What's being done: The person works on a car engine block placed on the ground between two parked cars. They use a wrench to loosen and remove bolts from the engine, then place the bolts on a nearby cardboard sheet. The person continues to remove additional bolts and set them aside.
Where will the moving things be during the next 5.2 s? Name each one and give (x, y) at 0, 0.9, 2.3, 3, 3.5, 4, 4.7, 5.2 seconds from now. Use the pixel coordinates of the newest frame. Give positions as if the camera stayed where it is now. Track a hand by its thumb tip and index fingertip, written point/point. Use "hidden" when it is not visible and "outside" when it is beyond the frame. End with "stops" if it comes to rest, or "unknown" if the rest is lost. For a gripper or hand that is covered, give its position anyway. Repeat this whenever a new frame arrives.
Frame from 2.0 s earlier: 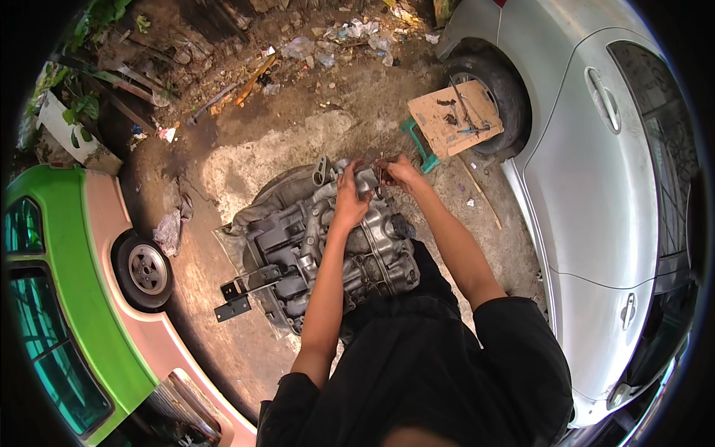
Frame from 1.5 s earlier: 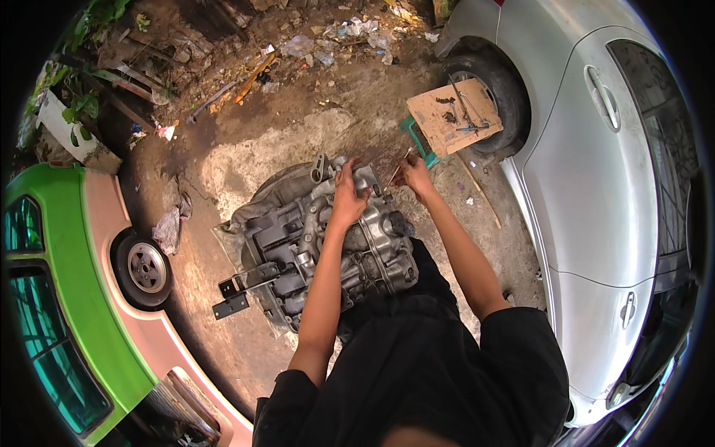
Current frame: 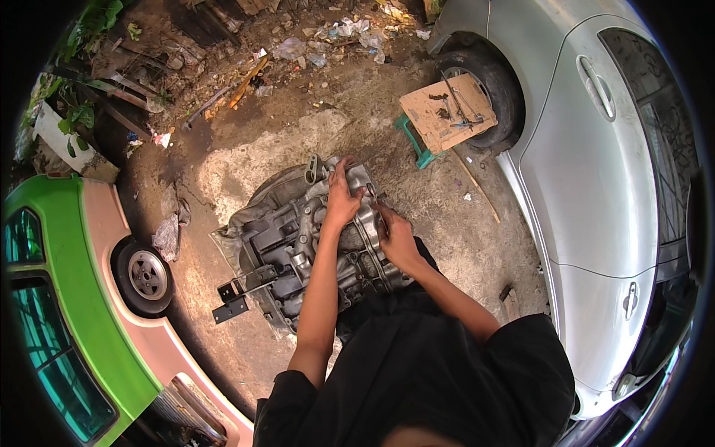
small silver wrench: (379, 212) (377, 209) hidden (376, 177) (378, 176) (386, 166) (377, 209) hidden
right hand: (383, 224)/(374, 205) (378, 225)/(369, 212) (352, 196)/(342, 182) (375, 153)/(370, 160) (376, 156)/(371, 160) (393, 141)/(389, 142) (387, 226)/(379, 204) (375, 229)/(369, 209)

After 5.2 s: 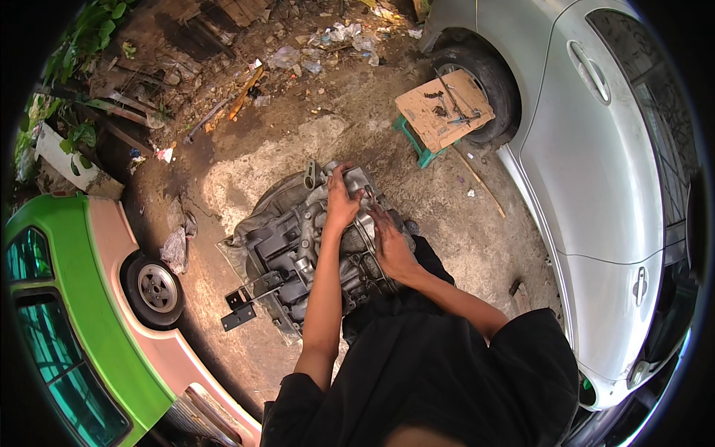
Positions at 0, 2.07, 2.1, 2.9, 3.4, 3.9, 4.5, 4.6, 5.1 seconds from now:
small silver wrench: hidden (369, 180) (369, 180) (406, 187) hidden hidden hidden hidden hidden
right hand: (376, 230)/(369, 210) (348, 152)/(359, 149) (348, 153)/(361, 151) (397, 188)/(394, 182) (396, 231)/(390, 201) (386, 231)/(383, 205) (381, 225)/(373, 202) (382, 219)/(372, 198) (369, 211)/(358, 197)

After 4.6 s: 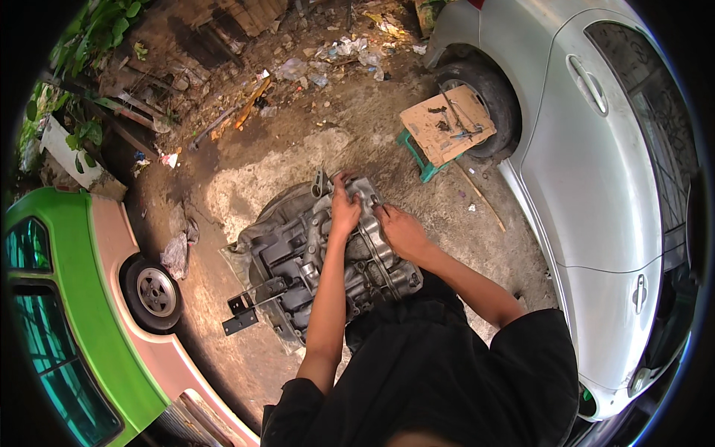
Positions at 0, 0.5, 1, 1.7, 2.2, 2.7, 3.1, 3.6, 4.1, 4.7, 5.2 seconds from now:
small silver wrench: hidden hidden hidden hidden (404, 194) (408, 206) (408, 205) (456, 198) (479, 159) (477, 143) (465, 137)
left hand: (355, 193)/(348, 171) (354, 196)/(347, 172) (352, 202)/(345, 175) (350, 203)/(346, 171) (382, 204)/(380, 188) (393, 216)/(391, 211) (390, 202)/(387, 204) (449, 194)/(444, 193) (466, 151)/(464, 152) (453, 142)/(456, 140) (448, 144)/(451, 136)
right hand: (387, 229)/(378, 208) (374, 220)/(364, 206) (355, 195)/(345, 177) (349, 153)/(344, 162) (421, 154)/(412, 159) (442, 181)/(435, 180) (425, 199)/(415, 205) (465, 201)/(459, 210) (488, 161)/(486, 174) (477, 141)/(473, 142) (465, 139)/(463, 141)

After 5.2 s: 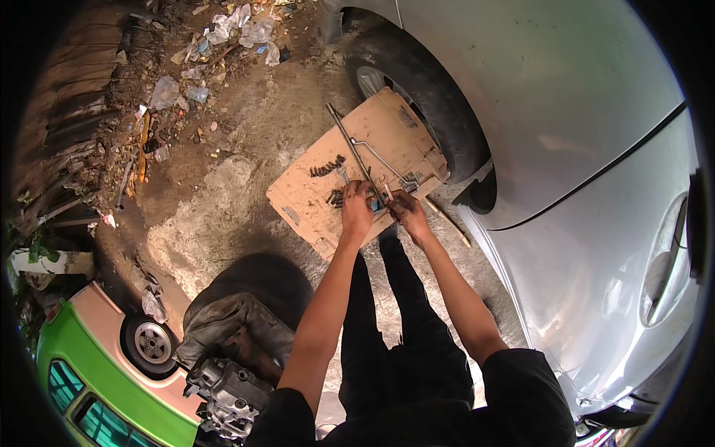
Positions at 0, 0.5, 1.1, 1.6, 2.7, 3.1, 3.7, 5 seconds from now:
small silver wrench: (389, 194) (397, 190) (383, 189) (384, 184) (275, 348) (285, 351) (252, 347) (250, 335)
small dark bolt: hidden hidden hidden hidden (276, 365) (283, 375) (262, 365) hidden
left hand: (363, 202)/(369, 186) (361, 204)/(367, 187) (364, 199)/(367, 185) (356, 207)/(357, 196) (267, 371)/(262, 364) (277, 371)/(277, 369) (257, 367)/(259, 363) (272, 354)/(275, 342)
right hand: (388, 201)/(385, 201) (396, 198)/(394, 196) (381, 201)/(387, 190) (385, 194)/(388, 183) (278, 359)/(278, 355) (284, 361)/(287, 356) (263, 360)/(262, 351) (258, 347)/(259, 343)

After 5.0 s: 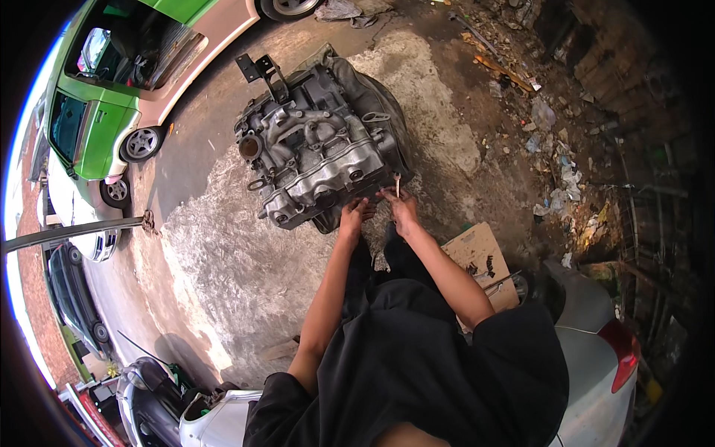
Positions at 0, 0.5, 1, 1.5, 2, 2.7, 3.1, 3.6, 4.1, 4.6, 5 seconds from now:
left hand: (365, 197)/(368, 197) (368, 189)/(374, 186) (372, 187)/(374, 183) (368, 187)/(374, 184) (368, 188)/(371, 185) (368, 191)/(372, 187) (377, 186)/(379, 181) (377, 187)/(375, 183) (376, 188)/(375, 183) (375, 184)/(379, 187) (379, 182)/(380, 182)

